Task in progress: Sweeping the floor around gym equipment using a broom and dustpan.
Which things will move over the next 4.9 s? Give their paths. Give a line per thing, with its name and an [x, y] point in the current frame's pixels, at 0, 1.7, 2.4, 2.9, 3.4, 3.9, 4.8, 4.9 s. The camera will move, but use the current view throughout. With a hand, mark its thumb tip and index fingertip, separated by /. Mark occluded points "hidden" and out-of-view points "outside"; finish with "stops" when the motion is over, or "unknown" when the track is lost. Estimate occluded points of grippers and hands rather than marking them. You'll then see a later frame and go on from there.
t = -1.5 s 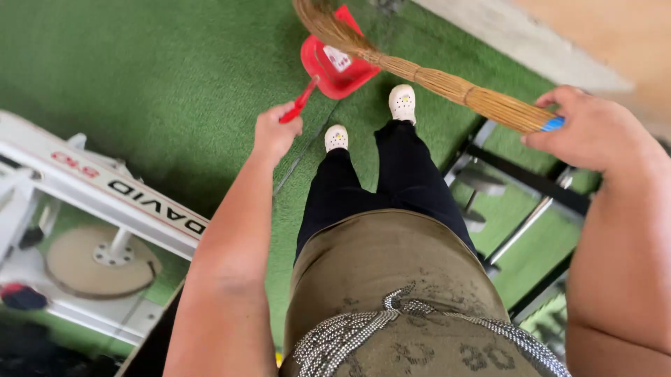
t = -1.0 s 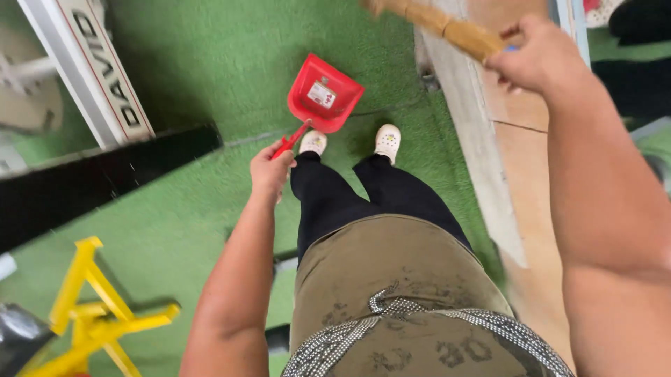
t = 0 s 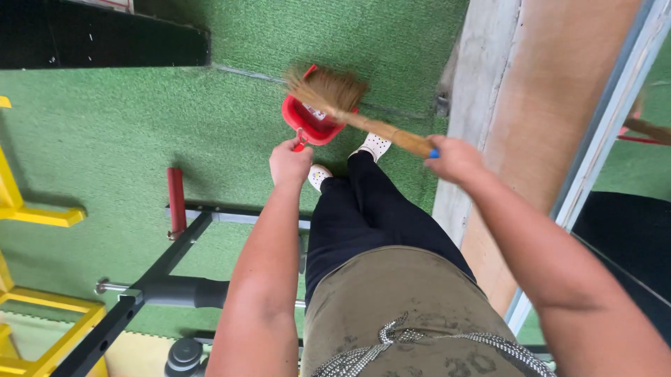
red long-handled dustpan: [312, 119] [252, 52] [199, 46] [190, 35] [174, 43] [183, 39] [157, 71] [156, 72]
straw broom with blue tip: [356, 120] hidden [257, 36] outside [243, 42] outside outside outside
left hand: [308, 149]/[301, 138] [215, 116]/[209, 104] [203, 75]/[203, 73] [199, 71]/[196, 69] [202, 73]/[199, 71] [205, 75]/[203, 75] [175, 144]/[173, 139] [181, 131]/[179, 127]

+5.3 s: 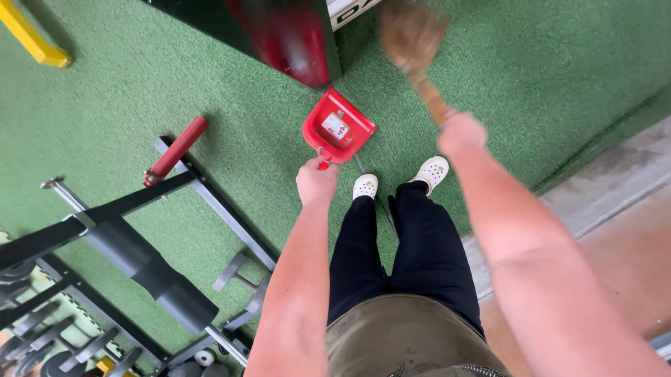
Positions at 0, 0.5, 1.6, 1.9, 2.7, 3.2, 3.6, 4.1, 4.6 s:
red long-handled dustpan: [337, 130] [332, 132] [330, 138] [334, 138] [334, 138] [338, 137] [347, 144] [401, 127] [422, 48]
straw broom with blue tip: [419, 79] [435, 111] [452, 100] [474, 89] [475, 96] [386, 137] [436, 148] [581, 75] outside
left hand: [333, 164]/[325, 158] [330, 167]/[322, 158] [337, 177]/[328, 166] [339, 179]/[330, 168] [340, 173]/[330, 163] [338, 177]/[329, 167] [324, 191]/[318, 178] [370, 175]/[362, 164] [408, 90]/[396, 82]
right hand: [446, 138]/[451, 121] [546, 153]/[553, 110] [568, 167]/[577, 133] [506, 148]/[526, 127] [556, 147]/[575, 118] [414, 182]/[421, 166] [525, 210]/[534, 180] [653, 152]/outside outside

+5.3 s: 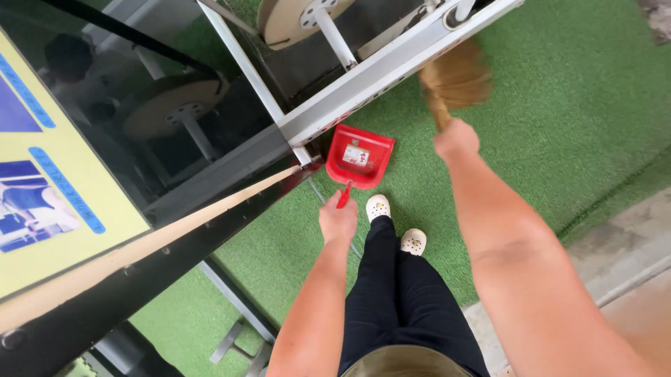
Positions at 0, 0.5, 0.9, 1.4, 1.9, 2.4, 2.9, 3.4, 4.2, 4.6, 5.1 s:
red long-handled dustpan: [358, 160] [351, 167] [353, 165] [349, 160] [347, 166] [348, 172] [345, 169] [350, 169] [370, 178] [401, 179] [455, 135]
straw broom with blue tip: [438, 96] [387, 167] [528, 126] [430, 98] [365, 136] [380, 157] [504, 95] [393, 128] [457, 187] [632, 194] [611, 201]
left hand: [352, 200]/[349, 194] [368, 204]/[354, 193] [366, 206]/[354, 196] [366, 206]/[352, 199] [374, 207]/[365, 197] [368, 209]/[353, 199] [366, 208]/[355, 198] [364, 212]/[350, 201] [346, 224]/[339, 210] [357, 221]/[351, 205] [412, 166]/[412, 144]
right hand: [442, 139]/[450, 133] [447, 217]/[448, 194] [592, 208]/[616, 200] [430, 150]/[445, 141] [384, 176]/[388, 163] [461, 195]/[456, 166] [554, 146]/[576, 141] [413, 176]/[420, 157] [567, 246]/[566, 209] outside [596, 273]/[616, 268]

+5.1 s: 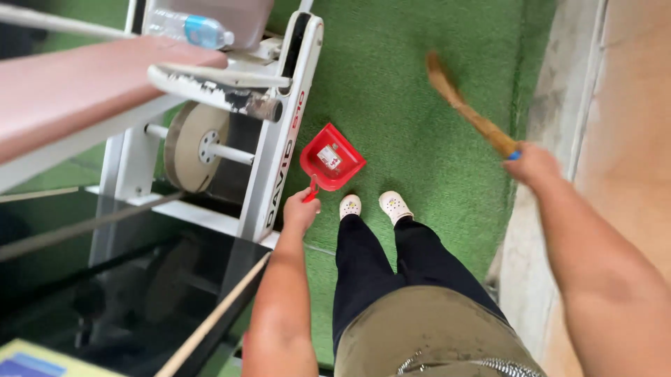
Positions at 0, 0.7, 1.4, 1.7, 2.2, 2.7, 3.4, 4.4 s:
red long-handled dustpan: [329, 161] [330, 150] [336, 144] [336, 145] [354, 151] [480, 152] [529, 148] [500, 144]
straw broom with blue tip: [469, 113] [359, 172] [448, 101] [376, 129] [429, 184] [505, 310] [526, 234] [615, 167]
left hand: [317, 202]/[311, 187] [320, 180]/[313, 167] [326, 179]/[318, 168] [324, 180]/[316, 169] [303, 182]/[304, 170] [420, 157]/[425, 147] [494, 160]/[492, 147] [434, 139]/[433, 129]
right hand: [503, 167]/[515, 151] [406, 220]/[414, 201] [448, 154]/[459, 146] [382, 176]/[387, 164] [479, 276]/[492, 247] outside [518, 227]/[513, 234] [622, 247]/[628, 235]

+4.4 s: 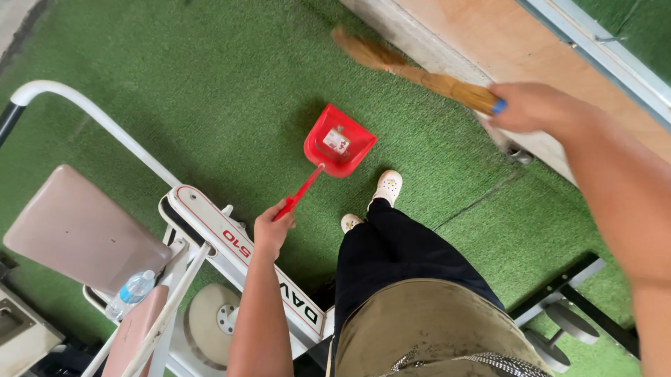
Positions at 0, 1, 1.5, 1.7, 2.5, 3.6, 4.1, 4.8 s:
red long-handled dustpan: [337, 146] [306, 182] [312, 184] [311, 191] [392, 226] [402, 231] [396, 229] [374, 234]
straw broom with blue tip: [411, 73] [383, 168] [374, 149] [337, 185] [525, 186] [513, 175] [427, 201] [444, 225]
left hand: [291, 212]/[286, 200] [306, 218]/[298, 208] [309, 217]/[302, 206] [309, 220]/[303, 208] [367, 282]/[358, 265] [400, 272]/[388, 260] [401, 268]/[387, 257] [354, 298]/[342, 284]
right hand: [489, 125]/[488, 100] [467, 213]/[464, 184] [387, 202]/[393, 182] [364, 233]/[372, 211] [588, 227]/[591, 209] [616, 197]/[605, 167] [464, 246]/[459, 231] [559, 252]/[538, 213]

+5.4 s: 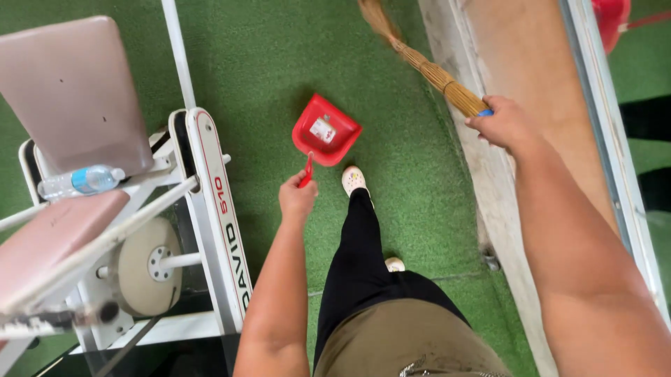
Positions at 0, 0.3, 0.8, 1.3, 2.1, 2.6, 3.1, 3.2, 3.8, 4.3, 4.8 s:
red long-handled dustpan: [324, 134] [307, 109] [295, 109] [284, 136] [275, 152] [240, 188] [221, 195] [223, 197] [312, 245] [377, 374] outside
straw broom with blue tip: [419, 62] [383, 73] [363, 86] outside [301, 79] outside [216, 125] [232, 153] [302, 199] [346, 331] outside
left hand: [312, 182]/[306, 171] [308, 152]/[300, 145] [292, 167]/[286, 159] [309, 179]/[301, 180] [314, 192]/[306, 194] [285, 222]/[281, 225] [258, 210]/[257, 215] [262, 209]/[262, 214] [365, 240]/[357, 245] [421, 356]/[413, 358] outside
right hand: [467, 124]/[475, 108] [403, 126]/[411, 117] [453, 94]/[449, 79] outside outside outside [266, 125]/[262, 112] [282, 143]/[275, 130] [320, 135]/[294, 139] [338, 278]/[314, 282] outside

